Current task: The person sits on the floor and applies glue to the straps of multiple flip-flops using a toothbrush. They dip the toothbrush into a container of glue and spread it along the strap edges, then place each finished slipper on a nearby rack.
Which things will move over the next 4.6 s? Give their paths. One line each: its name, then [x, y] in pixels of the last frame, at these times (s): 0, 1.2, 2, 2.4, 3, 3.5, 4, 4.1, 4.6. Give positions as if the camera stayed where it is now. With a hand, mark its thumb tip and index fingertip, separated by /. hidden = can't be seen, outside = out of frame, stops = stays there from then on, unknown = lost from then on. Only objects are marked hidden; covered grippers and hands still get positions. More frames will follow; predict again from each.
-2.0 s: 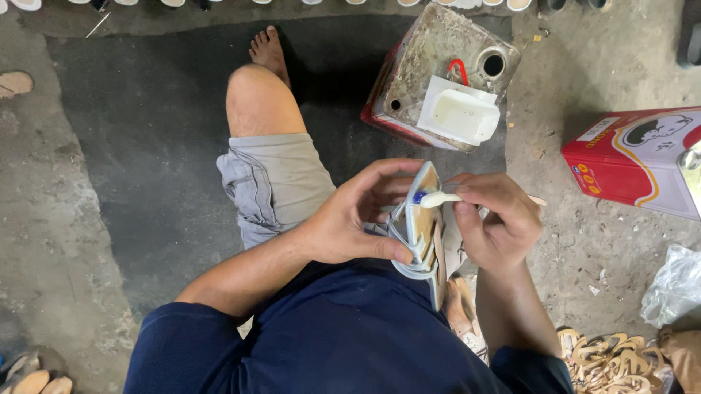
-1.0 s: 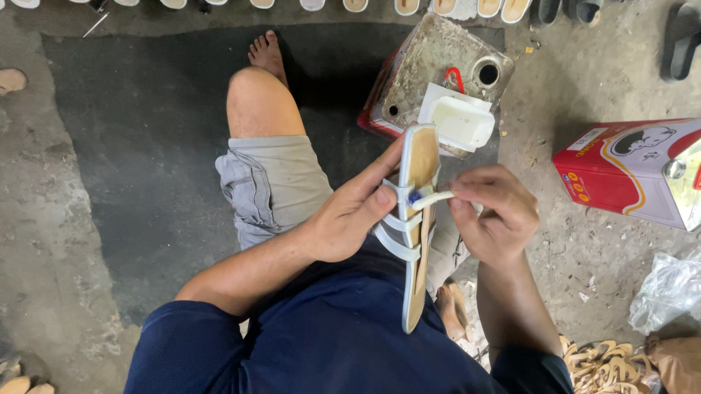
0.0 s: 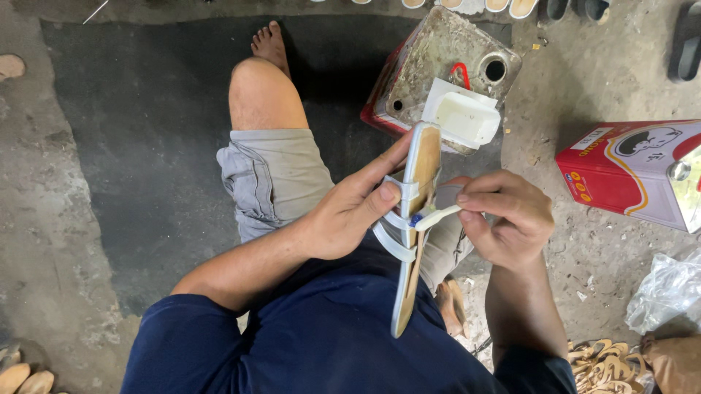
light blue strappy sandal: [413, 221] [385, 203] [406, 217] [403, 229] [409, 219] [404, 201] [406, 207] [410, 213] [394, 206]
white toothbrush with blue bristles: [453, 209] [478, 169] [437, 206] [441, 211] [436, 227] [438, 242] [442, 241] [442, 236] [429, 199]
left hand: [394, 191]/[411, 134] [365, 165]/[375, 139] [391, 186]/[396, 147] [398, 228]/[407, 159] [399, 240]/[402, 146] [398, 222]/[381, 132] [400, 229]/[391, 136] [401, 232]/[396, 139] [371, 197]/[370, 138]
right hand: [458, 203]/[462, 196] [486, 176]/[485, 168] [445, 208]/[447, 201] [448, 215]/[451, 207] [443, 231]/[446, 223] [446, 242]/[448, 234] [452, 241]/[454, 233] [450, 235]/[452, 225] [436, 205]/[435, 197]

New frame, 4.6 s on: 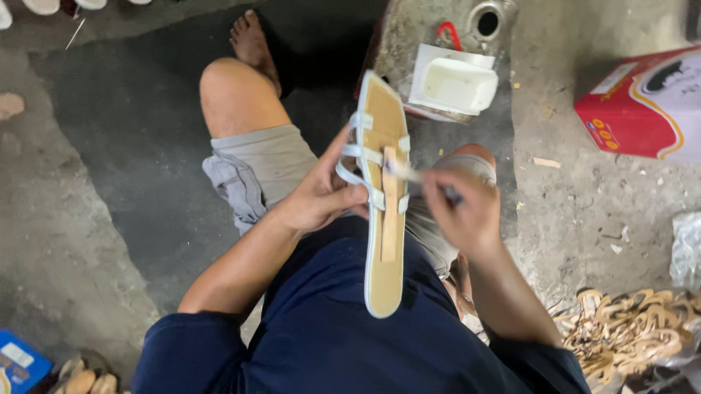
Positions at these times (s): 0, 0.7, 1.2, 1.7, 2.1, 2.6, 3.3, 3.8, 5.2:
light blue strappy sandal: [383, 192] [353, 143] [380, 147] [371, 142] [366, 136] [407, 144] [347, 145] [374, 161] [395, 173]
white toothbrush with blue bristles: [423, 178] [489, 131] [422, 183] [423, 219] [440, 251] [506, 191] [485, 92] [411, 204] [436, 177]
left hand: [356, 187]/[351, 120] [335, 135]/[327, 92] [366, 161]/[339, 93] [354, 146]/[324, 79] [347, 130]/[324, 88] [387, 165]/[376, 118] [370, 173]/[342, 125] [382, 178]/[355, 169] [392, 213]/[384, 152]
right hand: [430, 184]/[428, 175] [492, 134]/[496, 129] [430, 187]/[431, 180] [428, 220]/[428, 213] [412, 237]/[438, 216] [462, 180]/[475, 169] [495, 112]/[495, 105] [422, 208]/[418, 194] [437, 188]/[439, 176]

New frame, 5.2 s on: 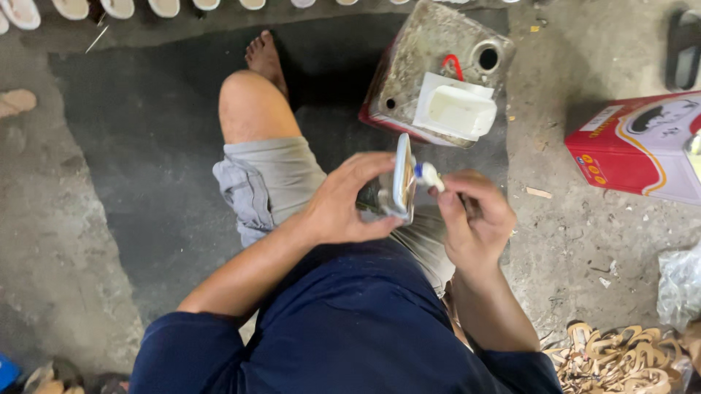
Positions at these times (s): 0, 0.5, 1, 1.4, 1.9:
light blue strappy sandal: [403, 181] [412, 192] [408, 196] [404, 191] [399, 185]
white toothbrush with blue bristles: [440, 186] [445, 181] [441, 192] [436, 204] [437, 219]
left hand: [396, 219]/[395, 159] [398, 247]/[408, 163] [393, 249]/[402, 149] [386, 241]/[395, 146] [383, 232]/[391, 140]
right hand: [441, 196]/[443, 185] [447, 188]/[450, 177] [443, 197]/[447, 187] [439, 206]/[441, 200] [443, 215]/[444, 210]

